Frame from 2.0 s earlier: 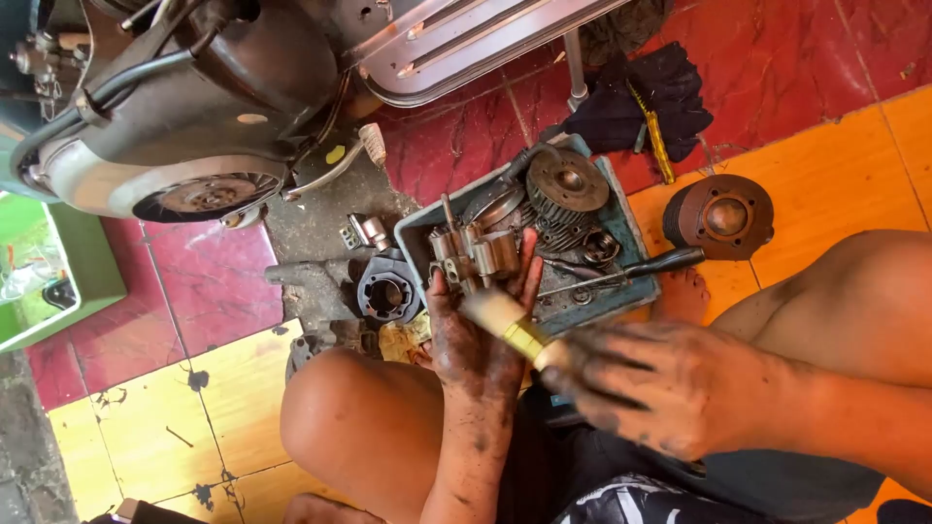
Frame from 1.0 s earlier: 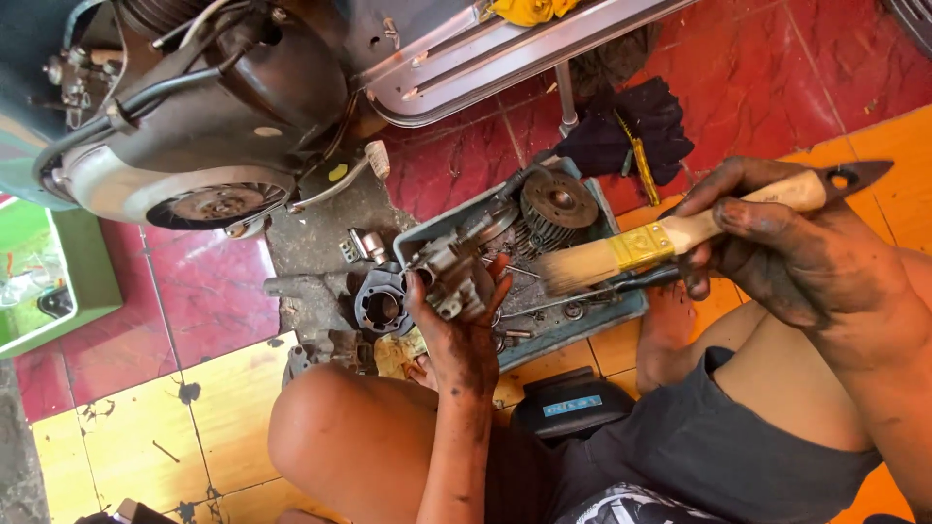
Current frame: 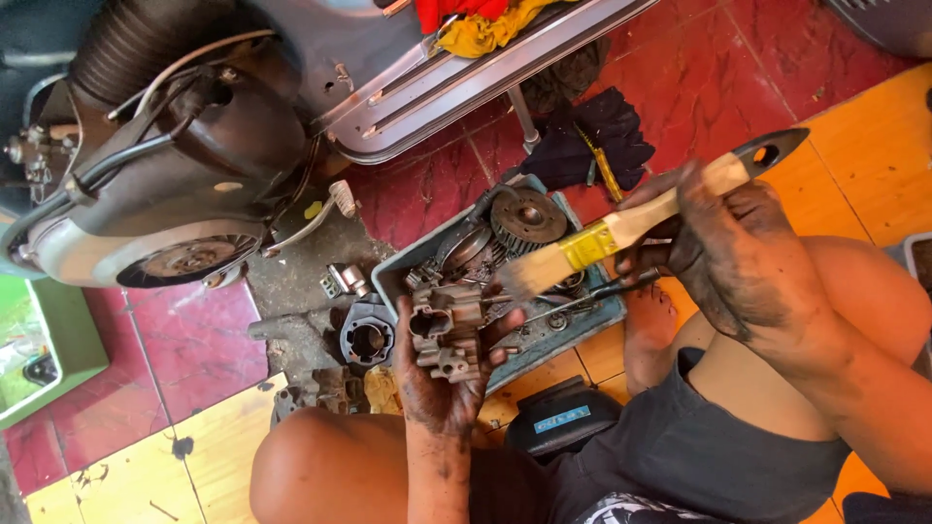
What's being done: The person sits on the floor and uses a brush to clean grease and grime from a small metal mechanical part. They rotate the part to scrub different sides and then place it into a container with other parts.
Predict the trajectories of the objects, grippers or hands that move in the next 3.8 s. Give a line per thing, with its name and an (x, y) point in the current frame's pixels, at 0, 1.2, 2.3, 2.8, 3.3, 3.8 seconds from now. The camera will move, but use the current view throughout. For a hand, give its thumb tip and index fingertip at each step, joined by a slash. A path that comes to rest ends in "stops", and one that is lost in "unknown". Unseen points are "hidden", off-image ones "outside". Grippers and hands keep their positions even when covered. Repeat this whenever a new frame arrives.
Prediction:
paintbrush with wooden handle and gold ferrule: (648, 215) (527, 364) (606, 362) (581, 324) (615, 305) (638, 323)
grey metal carburetor body: (449, 330) (425, 314) (441, 331) (462, 328) (456, 334) (458, 338)
left hand: (402, 302)/(473, 276) (383, 327)/(418, 293) (376, 337)/(426, 299) (407, 328)/(451, 297) (396, 333)/(451, 300) (393, 322)/(455, 307)
right hand: (674, 180)/(631, 210) (536, 389)/(505, 361) (588, 390)/(568, 356) (612, 327)/(559, 315) (588, 336)/(568, 303) (650, 342)/(610, 292)

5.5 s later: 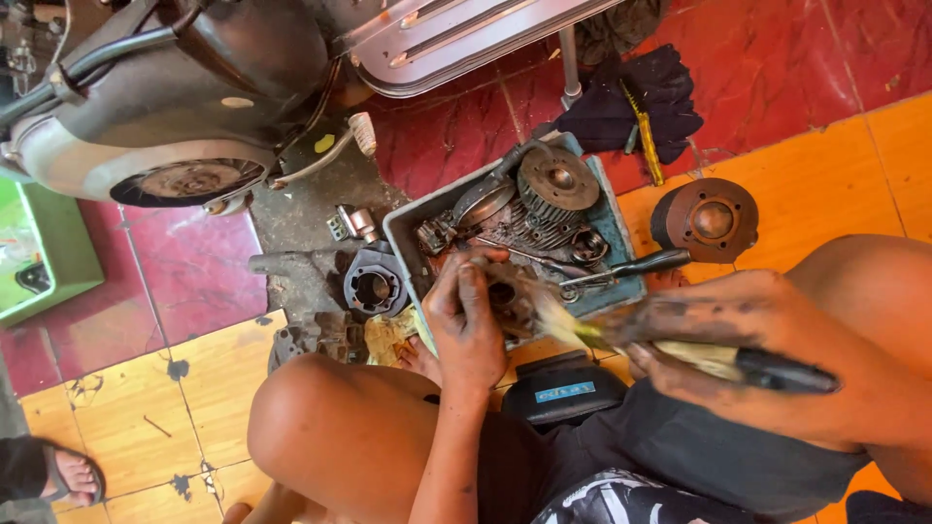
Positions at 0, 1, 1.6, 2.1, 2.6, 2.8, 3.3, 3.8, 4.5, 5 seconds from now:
paintbrush with wooden handle and gold ferrule: (670, 349) (609, 347) (603, 310) (697, 337) (683, 347) (707, 389) (704, 360) (727, 290) (701, 306) (704, 365)
grey metal carburetor body: (510, 298) (516, 278) (518, 290) (518, 289) (511, 292) (510, 296) (528, 314) (498, 273) (480, 301) (479, 301)
left hand: (461, 265)/(505, 259) (440, 271)/(516, 249) (478, 291)/(468, 274) (505, 318)/(525, 252) (519, 343)/(526, 277) (543, 374)/(528, 274) (452, 330)/(538, 280) (496, 291)/(458, 226) (523, 305)/(486, 281) (517, 305)/(475, 275)
right hand: (643, 370)/(609, 342) (582, 366)/(563, 342) (619, 361)/(573, 320) (645, 351)/(624, 317) (691, 334)/(630, 310) (685, 405)/(652, 374) (699, 341)/(646, 331) (736, 291)/(703, 264) (700, 320)/(668, 297) (666, 371)/(646, 350)

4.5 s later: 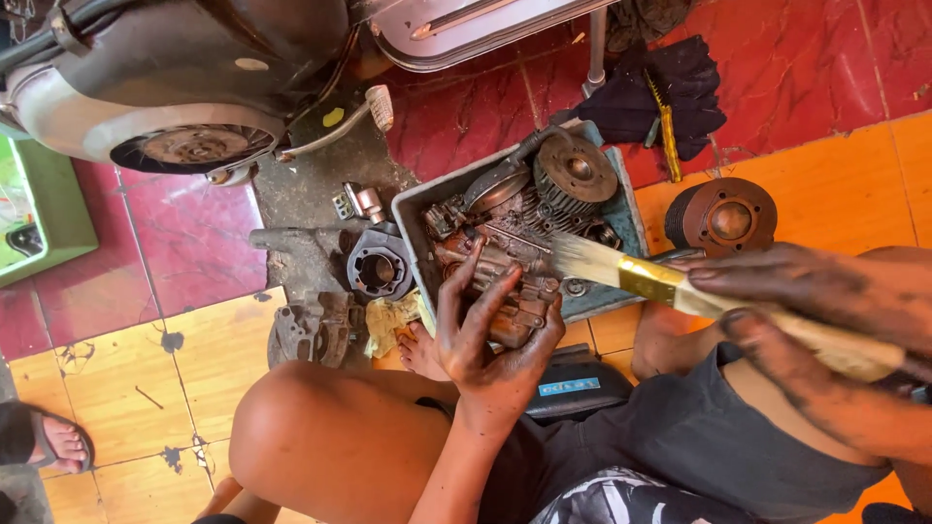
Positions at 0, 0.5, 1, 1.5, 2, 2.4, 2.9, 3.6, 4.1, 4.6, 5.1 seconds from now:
paintbrush with wooden handle and gold ferrule: (735, 310) (733, 371) (712, 389) (722, 363) (760, 385) (722, 276) (696, 308) (640, 293) (618, 327) (627, 293) (632, 294)
grey metal carburetor body: (504, 291) (503, 291) (512, 294) (508, 306) (518, 327) (498, 292) (500, 288) (478, 258) (479, 259) (475, 274) (488, 297)
left hand: (547, 298)/(512, 271) (541, 297)/(501, 264) (542, 311)/(506, 253) (473, 293)/(517, 244) (466, 312)/(518, 267) (441, 273)/(519, 265) (466, 254)/(495, 248) (438, 228)/(473, 228) (451, 241)/(482, 214) (428, 265)/(477, 222) (425, 281)/(478, 254)
right hand: (733, 325)/(700, 298) (693, 375)/(670, 352) (820, 428)/(682, 372) (746, 393)/(677, 355) (722, 388)/(715, 377) (683, 314)/(680, 278) (656, 313)/(630, 294) (623, 319)/(595, 285) (604, 318)/(585, 318) (620, 288)/(597, 277) (621, 307)/(613, 309)

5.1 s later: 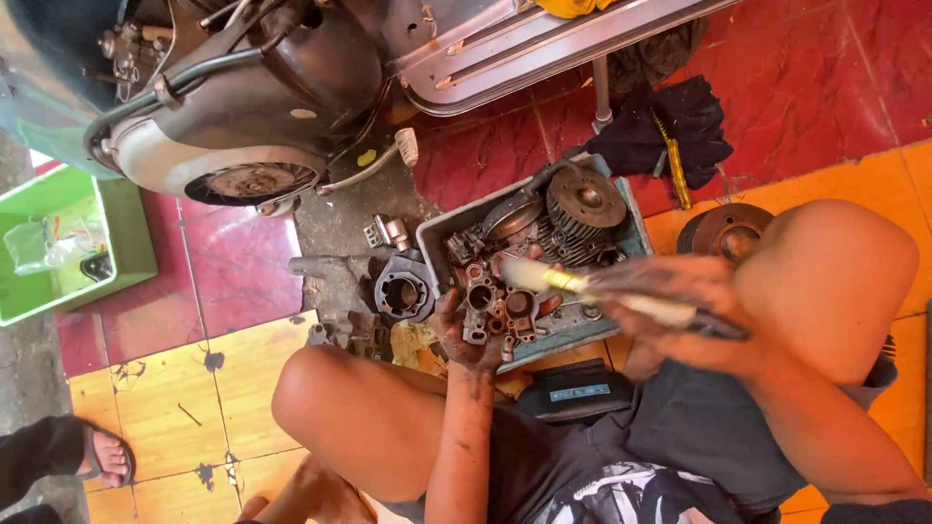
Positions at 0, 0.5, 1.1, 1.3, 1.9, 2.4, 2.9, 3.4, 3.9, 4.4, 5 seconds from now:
paintbrush with wooden handle and gold ferrule: (619, 297) (657, 305) (615, 306) (619, 289) (610, 297) (631, 287) (628, 248) (673, 227) (601, 277) (598, 305) (589, 284)
grey metal carburetor body: (498, 309) (502, 302) (518, 331) (521, 329) (520, 326) (530, 328) (515, 323) (498, 293) (501, 288) (438, 288) (418, 296)
left hand: (441, 294)/(489, 271) (483, 295)/(511, 274) (521, 346)/(518, 284) (513, 350)/(534, 304) (508, 341)/(546, 295) (520, 349)/(541, 307) (514, 341)/(539, 295) (495, 297)/(484, 281) (499, 261)/(498, 262) (410, 275)/(427, 264) (393, 280)/(412, 270)
right hand: (610, 309)/(603, 311) (626, 318)/(610, 315) (601, 298)/(588, 295) (585, 314)/(572, 316) (600, 302)/(592, 308) (603, 286)/(594, 289) (603, 268)/(593, 251) (640, 221)/(634, 212) (601, 290)/(591, 278) (557, 321)/(566, 325) (547, 298)/(553, 299)

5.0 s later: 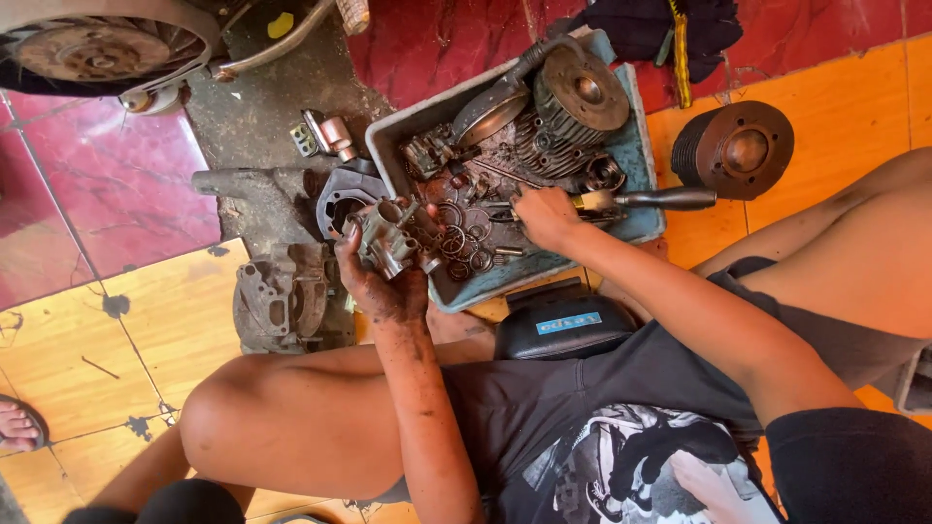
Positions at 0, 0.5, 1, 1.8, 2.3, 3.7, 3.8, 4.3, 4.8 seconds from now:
paintbrush with wooden handle and gold ferrule: (575, 204) (572, 206) (575, 199) (541, 193) (604, 195) (704, 188) (703, 188) (681, 189) (639, 251)
grey metal carburetor body: (393, 237) (393, 232) (393, 237) (398, 230) (434, 217) (509, 241) (507, 241) (513, 237) (513, 237)
small metal carburetor cover with red float: (470, 186) (470, 186) (470, 186) (470, 179) (561, 211) (774, 215) (770, 215) (720, 202) (718, 276)
left hand: (357, 218)/(381, 202) (365, 218)/(382, 203) (366, 219)/(382, 205) (364, 216)/(381, 200) (412, 198)/(423, 183) (513, 216)/(501, 221) (500, 214)/(489, 221) (484, 186)/(479, 193) (545, 257)/(541, 251)
right hand: (527, 221)/(534, 221) (527, 216)/(517, 208) (518, 210)/(521, 208) (477, 200)/(487, 187) (539, 222)/(541, 189) (636, 194)/(616, 167) (632, 194)/(611, 166) (615, 198)/(609, 165) (579, 253)/(586, 203)

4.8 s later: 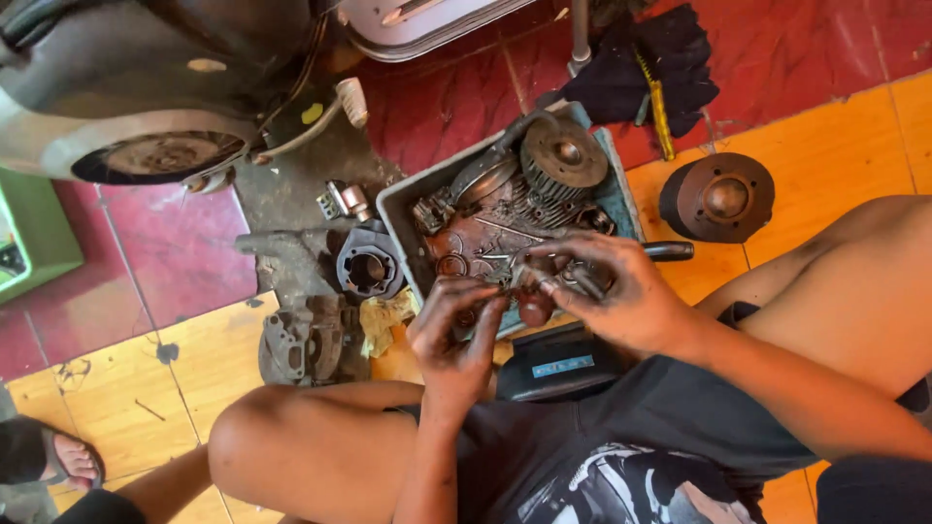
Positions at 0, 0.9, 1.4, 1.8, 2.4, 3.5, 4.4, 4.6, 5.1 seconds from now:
paintbrush with wooden handle and gold ferrule: (585, 284) (600, 297) (595, 301) (616, 290) (593, 304) (605, 307) (597, 309) (602, 306) (613, 301)
small metal carburetor cover with red float: (530, 294) (537, 273) (509, 280) (529, 281) (496, 268) (458, 269) (470, 242) (496, 241) (518, 250)
left hand: (502, 290)/(496, 285) (493, 311)/(487, 311) (486, 292)/(478, 289) (537, 308)/(514, 287) (498, 288)/(491, 275) (505, 304)/(500, 278) (512, 302)/(501, 248) (517, 304)/(507, 250) (524, 325)/(510, 257)
right hand: (535, 286)/(535, 243) (554, 296)/(545, 254) (549, 294)/(537, 276) (563, 275)/(581, 283) (545, 288)/(556, 288) (557, 298)/(542, 279) (545, 296)/(534, 278) (544, 295)/(534, 282) (556, 297)/(540, 282)

